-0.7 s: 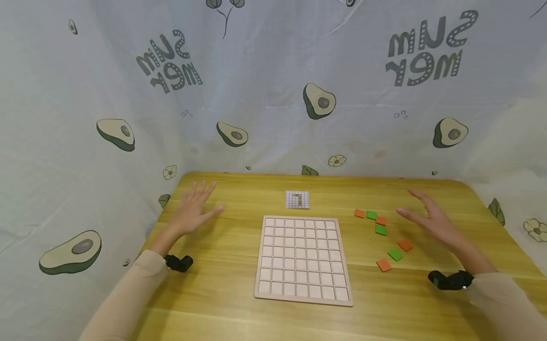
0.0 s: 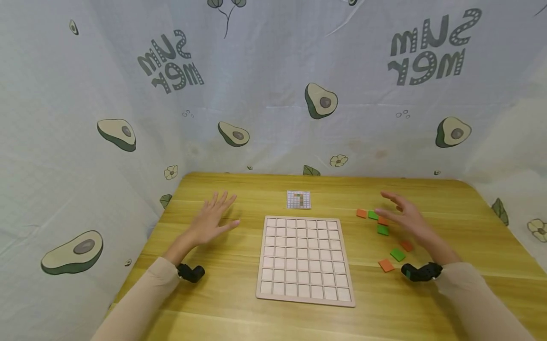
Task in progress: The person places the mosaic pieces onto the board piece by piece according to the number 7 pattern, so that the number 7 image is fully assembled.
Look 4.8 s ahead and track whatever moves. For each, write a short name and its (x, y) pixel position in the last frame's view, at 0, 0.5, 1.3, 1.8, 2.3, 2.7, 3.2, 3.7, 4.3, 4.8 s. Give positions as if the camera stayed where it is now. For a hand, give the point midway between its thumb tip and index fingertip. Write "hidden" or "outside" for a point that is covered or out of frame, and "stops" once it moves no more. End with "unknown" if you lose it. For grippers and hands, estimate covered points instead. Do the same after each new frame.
orange square mosaic tile: (362, 213) (362, 213) (362, 213) (361, 212) (361, 213) (361, 209) (352, 207) (332, 208) (312, 217) (299, 222)
left hand: (246, 209) (260, 223) (273, 240) unknown
right hand: (391, 202) (377, 208) (372, 212) (372, 213) (373, 214) (372, 212) (364, 208) (345, 211) (323, 218) (309, 224)

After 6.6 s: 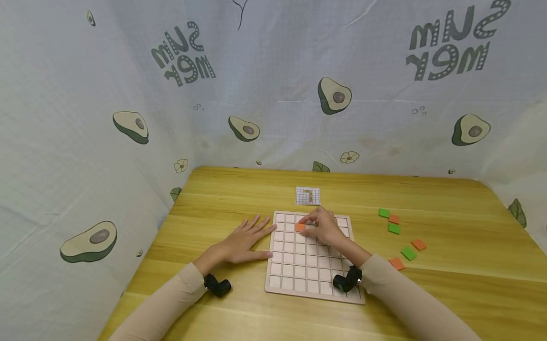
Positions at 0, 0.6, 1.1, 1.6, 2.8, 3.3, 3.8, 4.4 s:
right hand: (310, 229) (320, 221) (347, 211) (377, 208) (397, 214) (396, 215) (398, 213) (394, 211)

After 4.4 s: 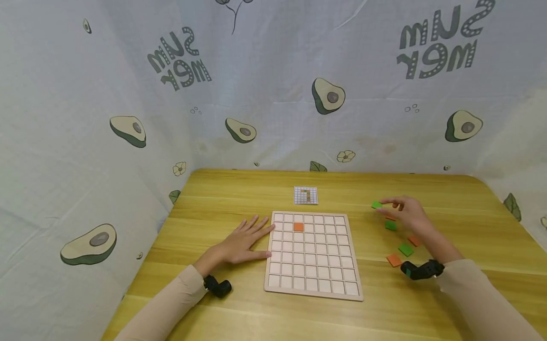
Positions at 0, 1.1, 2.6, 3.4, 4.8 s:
green square mosaic tile: (376, 206) (332, 214) (309, 227) stops
right hand: (389, 208) (345, 216) (320, 229) (324, 223) (399, 209)

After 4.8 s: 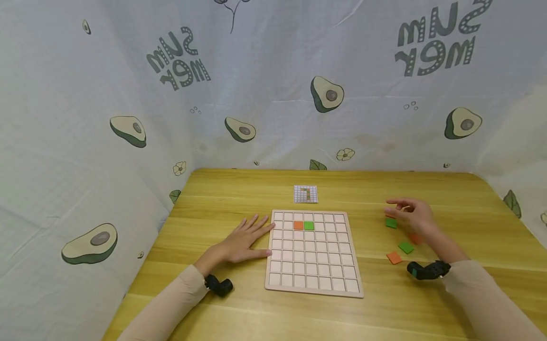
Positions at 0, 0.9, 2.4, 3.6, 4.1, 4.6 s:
orange square mosaic tile: (391, 214) (390, 213) (390, 211) (365, 206) (345, 213) (329, 219)
right hand: (398, 207) (404, 212) (406, 214) (380, 209) (360, 215) (342, 221)

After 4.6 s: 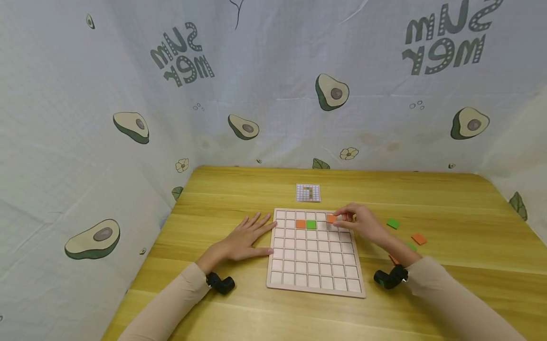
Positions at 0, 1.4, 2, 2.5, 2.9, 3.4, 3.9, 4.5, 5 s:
orange square mosaic tile: (332, 219) (322, 225) stops
right hand: (345, 221) (335, 227) (336, 226) (356, 219) (384, 217) (402, 218) (407, 224) stops

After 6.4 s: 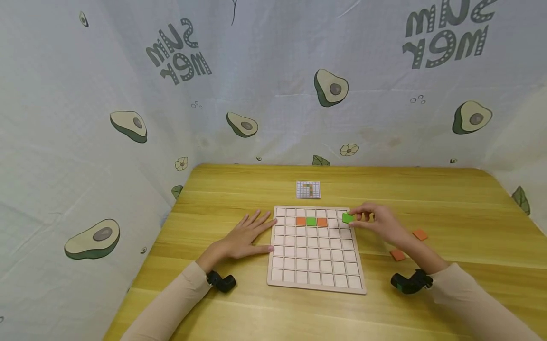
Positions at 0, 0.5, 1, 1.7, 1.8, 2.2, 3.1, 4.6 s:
green square mosaic tile: (348, 218) (331, 226) (324, 231) stops
right hand: (361, 221) (344, 230) (336, 233) (335, 233) (335, 233) (335, 233) (384, 224) (435, 236)

